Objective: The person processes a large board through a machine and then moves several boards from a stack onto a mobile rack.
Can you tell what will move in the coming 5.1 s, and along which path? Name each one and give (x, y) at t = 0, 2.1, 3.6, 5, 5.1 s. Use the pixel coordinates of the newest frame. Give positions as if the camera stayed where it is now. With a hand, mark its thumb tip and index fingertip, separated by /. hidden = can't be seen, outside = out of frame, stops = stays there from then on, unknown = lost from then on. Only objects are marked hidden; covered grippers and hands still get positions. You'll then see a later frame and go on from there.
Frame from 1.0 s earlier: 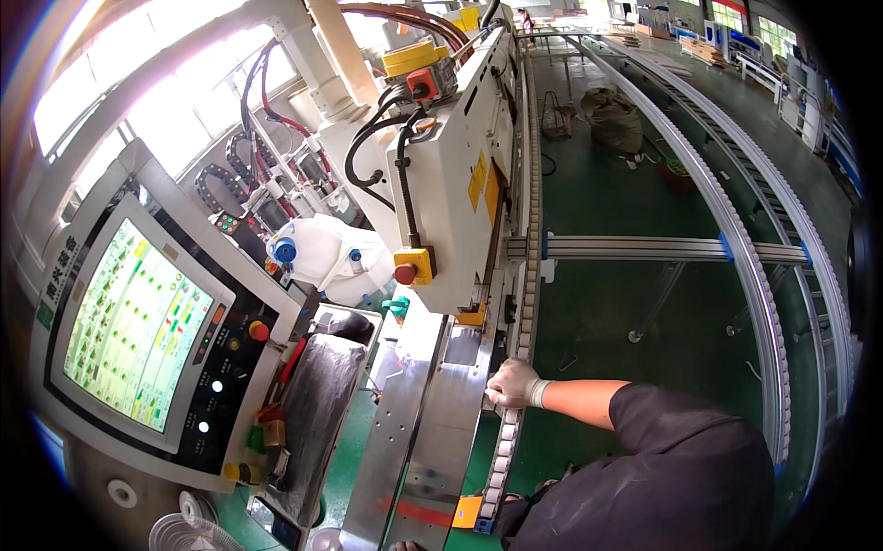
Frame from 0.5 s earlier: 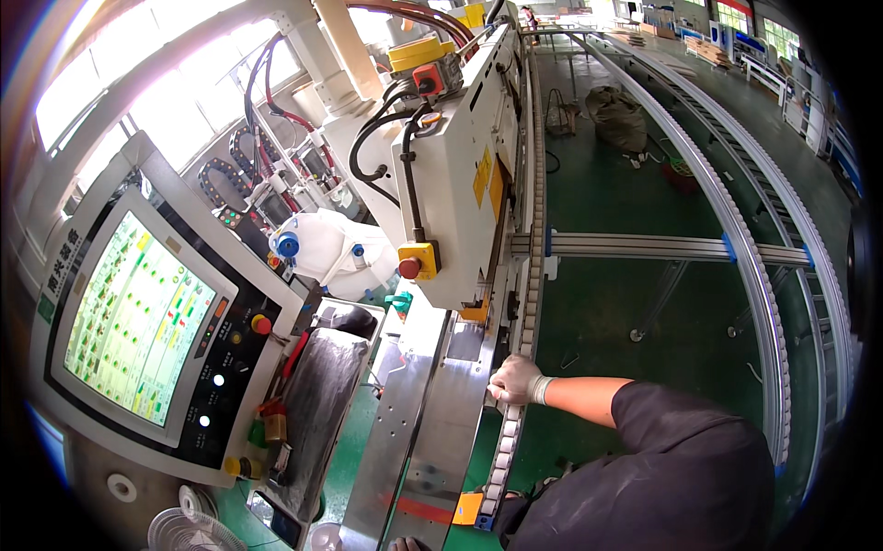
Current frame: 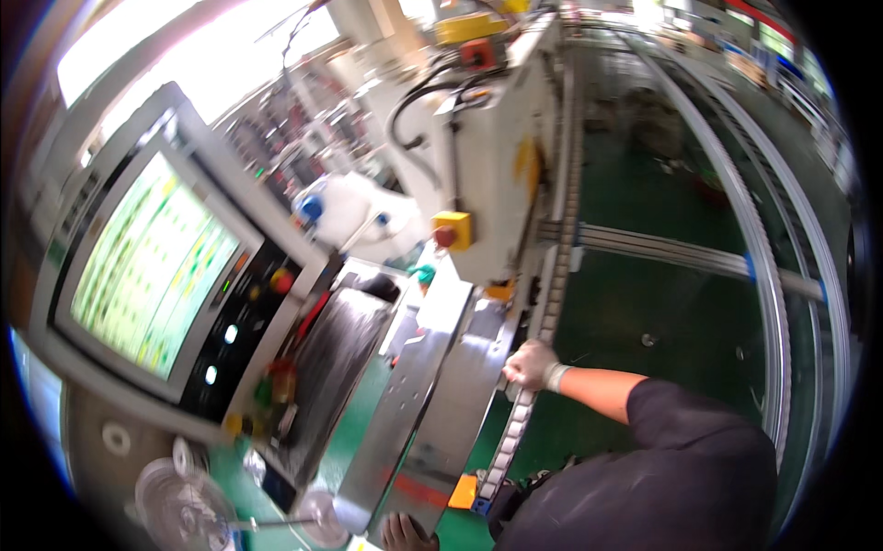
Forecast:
left hand: (426, 525)/(405, 515) outside unknown
right hand: (509, 371)/(518, 373) (485, 532)/(485, 527) unknown

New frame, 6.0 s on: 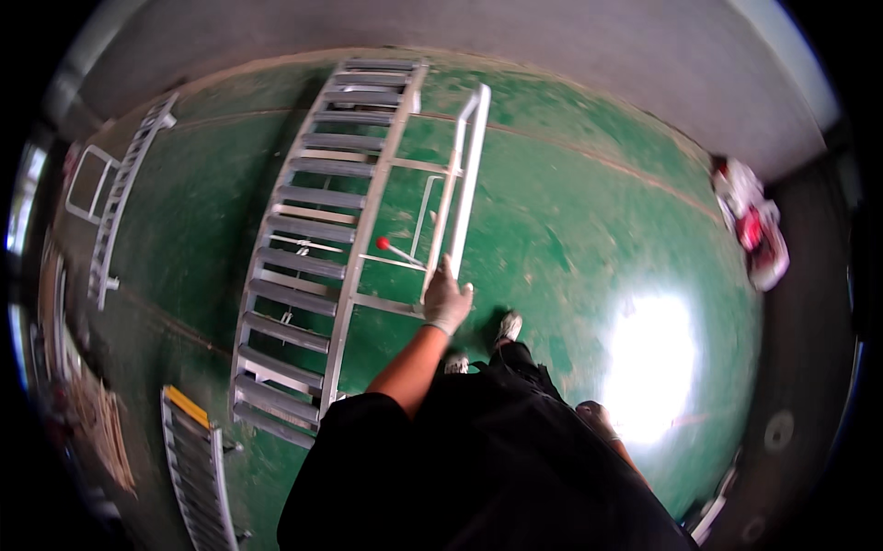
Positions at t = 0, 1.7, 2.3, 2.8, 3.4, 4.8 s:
roller transfer cart with white handle: (328, 218) (344, 164) (327, 172) (312, 168) (310, 171) (311, 183)
left hand: (462, 285)/(443, 259) (447, 247)/(437, 258) (361, 219)/(361, 223) (365, 223)/(365, 222) (385, 191)/(383, 190) (355, 231)/(352, 227)
right hand: (577, 405)/(578, 403) (474, 147)/(474, 144) (451, 99)/(454, 92) (441, 94)/(443, 92) (462, 99)/(466, 94) (447, 95)/(457, 90)

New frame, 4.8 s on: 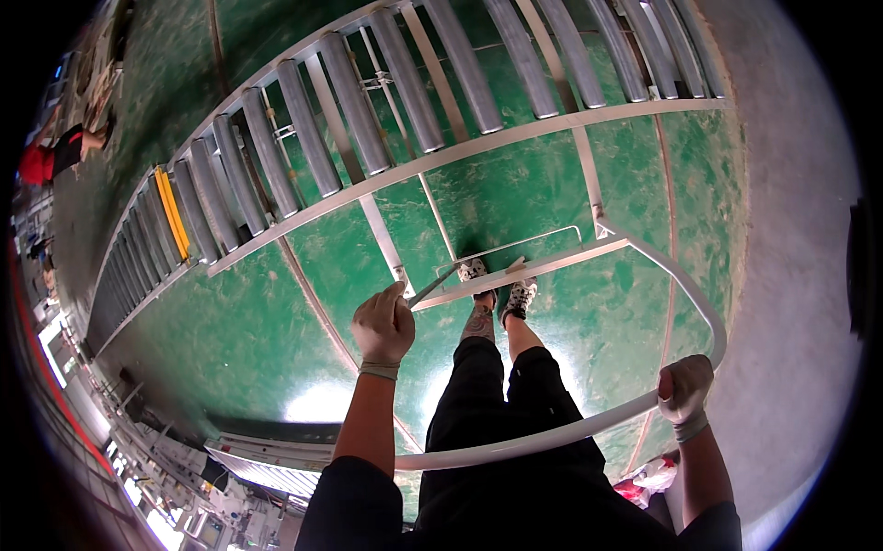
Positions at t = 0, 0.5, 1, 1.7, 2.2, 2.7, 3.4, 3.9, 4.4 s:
roller transfer cart with white handle: (421, 145) (585, 136) (631, 208) (421, 320) (303, 447) (246, 362) (175, 346) stops
left hand: (396, 298)/(400, 284) (380, 301)/(380, 284) (384, 278)/(385, 269) (414, 421)/(390, 408) (415, 429)/(416, 427) (382, 424)/(384, 419) (290, 437)/(290, 430) (239, 415)/(240, 413) (170, 465)/(170, 458)
right hand: (663, 371)/(670, 382) (648, 381)/(652, 393) (646, 373)/(649, 382) (640, 313)/(643, 309) (409, 389)/(421, 382) (406, 370)/(432, 367) (202, 414)/(203, 408) (239, 351)/(245, 345) (149, 367)/(151, 363)

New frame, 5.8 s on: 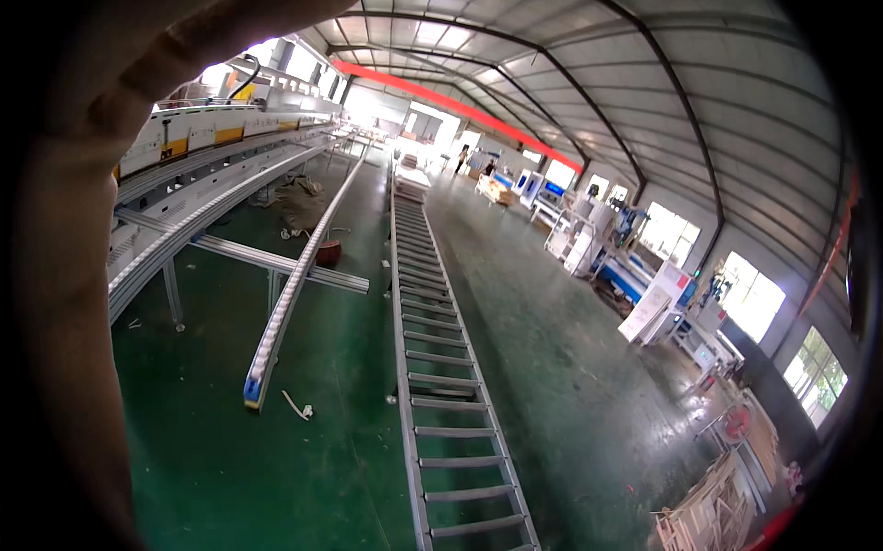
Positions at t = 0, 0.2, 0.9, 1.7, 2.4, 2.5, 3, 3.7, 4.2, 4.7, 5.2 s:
right hand: outside (443, 541)/(451, 525) (459, 371)/(457, 372) (436, 309)/(436, 315) (410, 266)/(410, 271) (405, 270)/(405, 272) (396, 227)/(397, 232) (392, 223)/(393, 226) (397, 190)/(397, 193) (400, 199)/(401, 202) (390, 181)/(390, 185)

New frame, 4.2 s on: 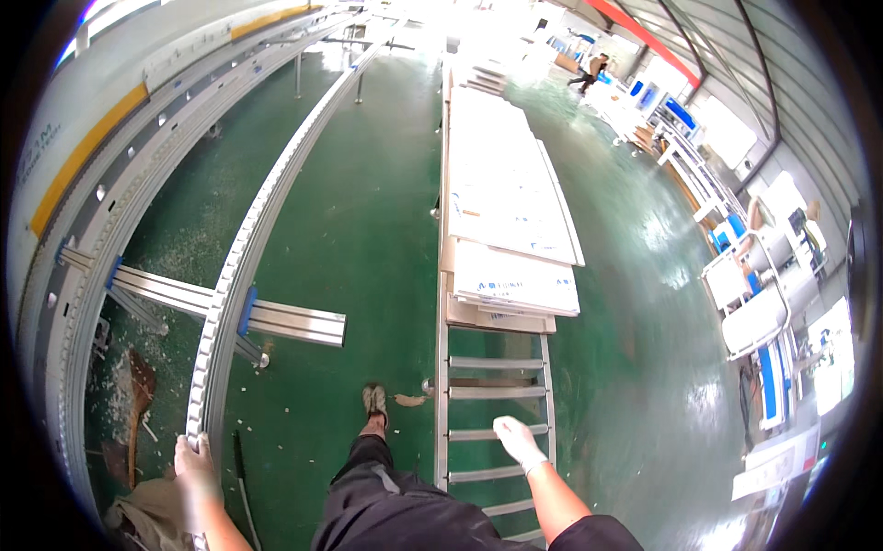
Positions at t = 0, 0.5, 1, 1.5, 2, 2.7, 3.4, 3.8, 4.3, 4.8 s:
stack of wide white boards with blue print: (504, 200) (504, 200) (504, 200) (504, 200) (503, 172) (498, 175) (500, 169) (503, 173) (511, 172) (505, 167)
left hand: (197, 437)/(184, 443) (236, 289)/(217, 291) (246, 236)/(231, 247) (301, 127)/(292, 130) (442, 143)/(442, 145) (460, 169)/(477, 173) (458, 166)/(474, 171) (457, 167)/(473, 170) (451, 160)/(467, 163) (459, 165)/(473, 171)
right hand: (495, 427)/(494, 426) (502, 383)/(507, 391) (455, 206)/(457, 214) (439, 227)/(440, 237) (457, 232)/(456, 244) (436, 257)/(422, 267) (442, 250)/(426, 260) (435, 250)/(424, 258) (437, 237)/(430, 244) (446, 242)/(434, 254)

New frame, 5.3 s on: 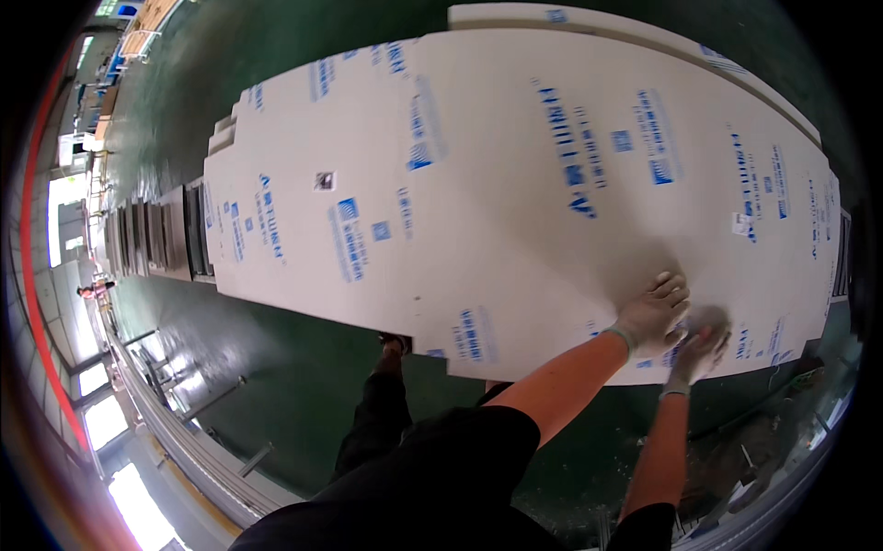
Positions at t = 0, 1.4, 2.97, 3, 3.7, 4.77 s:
stack of wide white boards with blue print: (531, 200) (213, 222) (156, 242) (156, 242) hidden hidden
left hand: (679, 335)/(687, 300) (248, 325)/(257, 319) (181, 325)/(184, 320) (182, 323)/(184, 318) (143, 347)/(144, 348) (149, 374)/(157, 375)
right hand: (707, 327)/(725, 322) (296, 278)/(313, 269) (218, 301)/(224, 303) (217, 296)/(223, 298) (159, 265)/(163, 264) (113, 237)/(112, 233)

